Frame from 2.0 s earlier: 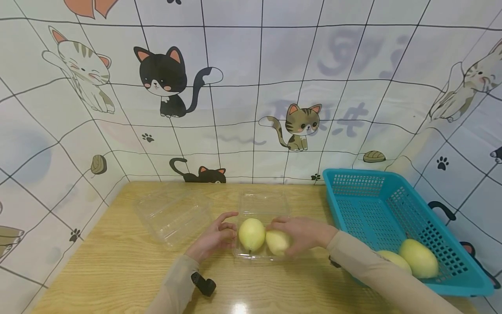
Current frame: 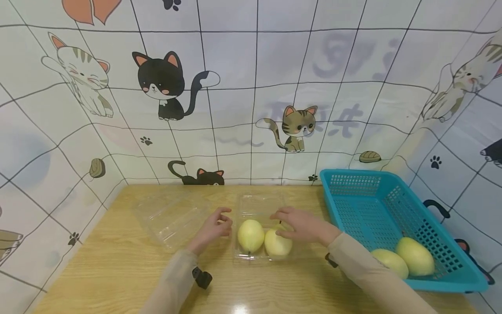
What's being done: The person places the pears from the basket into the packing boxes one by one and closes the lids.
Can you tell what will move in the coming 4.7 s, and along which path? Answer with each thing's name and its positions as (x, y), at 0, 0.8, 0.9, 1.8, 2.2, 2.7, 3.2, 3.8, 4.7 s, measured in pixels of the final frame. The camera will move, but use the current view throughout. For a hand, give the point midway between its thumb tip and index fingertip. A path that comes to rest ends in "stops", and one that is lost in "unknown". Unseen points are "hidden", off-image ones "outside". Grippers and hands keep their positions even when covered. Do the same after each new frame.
left hand: (235, 216) (236, 211) (237, 211) (238, 207) stops
right hand: (276, 226) (283, 218) (284, 218) (288, 206) (291, 206) (292, 206) (291, 204) (292, 205) (294, 209)

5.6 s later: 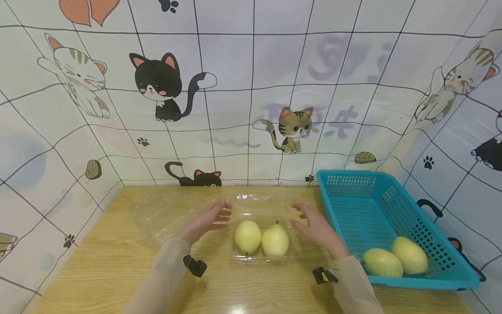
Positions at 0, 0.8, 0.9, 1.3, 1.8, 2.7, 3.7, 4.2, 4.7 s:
left hand: (232, 206) (231, 212) (231, 213) (230, 216) (231, 224) (234, 237) (233, 237) (235, 232) (236, 230)
right hand: (296, 213) (300, 224) (301, 226) (299, 232) (298, 239) (296, 242) (294, 237) (292, 232) (291, 231)

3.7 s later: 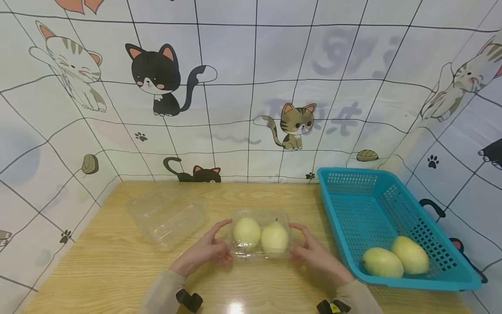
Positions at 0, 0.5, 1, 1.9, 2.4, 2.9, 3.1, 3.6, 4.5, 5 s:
clear plastic clamshell box: (260, 235) (260, 229) (260, 229) (260, 229) (261, 228) (261, 228) (261, 229) (261, 228) (260, 224) (258, 218)
yellow pear with stem: (275, 237) (274, 232) (274, 231) (274, 231) (274, 232) (274, 231) (273, 232) (273, 232) (273, 228) (270, 221)
round yellow pear: (247, 233) (247, 228) (247, 226) (247, 226) (247, 226) (247, 226) (248, 226) (247, 226) (248, 222) (246, 215)
left hand: (232, 235) (234, 230) (236, 228) (235, 228) (235, 229) (237, 230) (236, 231) (242, 230) (250, 225) (249, 218)
right hand: (294, 236) (292, 231) (291, 230) (292, 230) (292, 230) (291, 233) (292, 232) (283, 231) (276, 227) (274, 219)

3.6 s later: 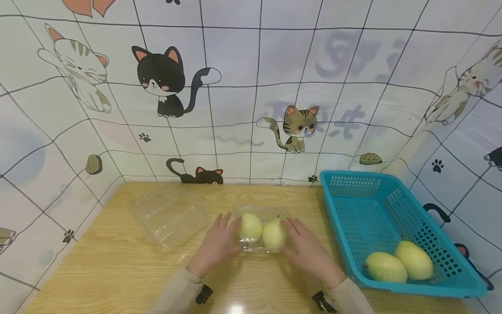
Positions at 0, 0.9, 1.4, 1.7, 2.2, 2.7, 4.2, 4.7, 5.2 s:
clear plastic clamshell box: (263, 230) (262, 226) (260, 220) (259, 216) (258, 209) (257, 204) (255, 194) (256, 192) (256, 190)
yellow pear with stem: (275, 234) (275, 230) (272, 223) (271, 219) (270, 212) (268, 208) (265, 197) (266, 194) (266, 192)
round yellow pear: (249, 228) (250, 224) (248, 217) (248, 213) (248, 206) (247, 201) (245, 190) stops
left hand: (244, 231) (252, 227) (251, 220) (250, 215) (250, 208) (250, 202) (249, 188) unknown
right hand: (285, 233) (278, 229) (276, 221) (276, 216) (274, 209) (272, 203) (273, 203) (278, 219) (281, 233)

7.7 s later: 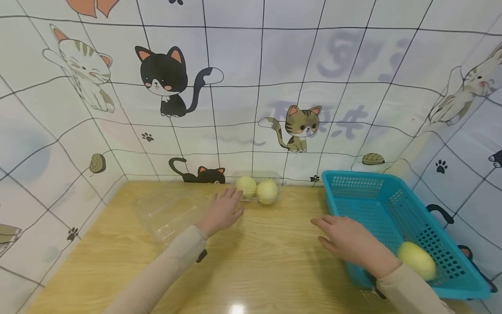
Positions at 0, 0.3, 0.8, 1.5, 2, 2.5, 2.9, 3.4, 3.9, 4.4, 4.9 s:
left hand: (246, 200) (239, 200) (227, 205) (193, 205) (166, 212) (146, 221) (143, 227) (147, 227) (150, 225) (154, 227) (155, 227)
right hand: (317, 231) (324, 232) (331, 236) (343, 240) (351, 241) (359, 245) (368, 250) (380, 254) (383, 255) (378, 257) (377, 262)

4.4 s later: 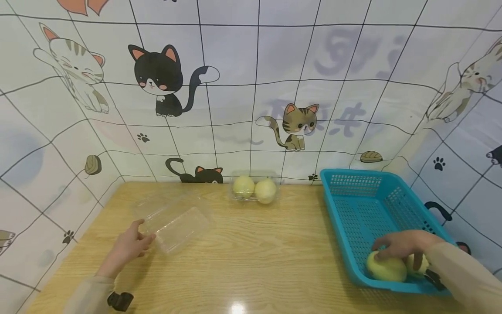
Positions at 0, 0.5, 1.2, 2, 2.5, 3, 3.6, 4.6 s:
clear plastic clamshell box: (173, 219) (176, 221) (179, 222) (181, 223) (183, 224) (185, 225) (189, 228) (194, 232)
oval yellow pear: (387, 266) (387, 266) (387, 266) (376, 261) (370, 250) (369, 242) (367, 234) (355, 223)
left hand: (151, 228) (152, 229) (155, 228) (156, 228) (157, 229) (159, 230) (163, 232) (167, 236)
right hand: (376, 255) (376, 260) (378, 266) (371, 260) (365, 250) (364, 241) (363, 233) (351, 222)

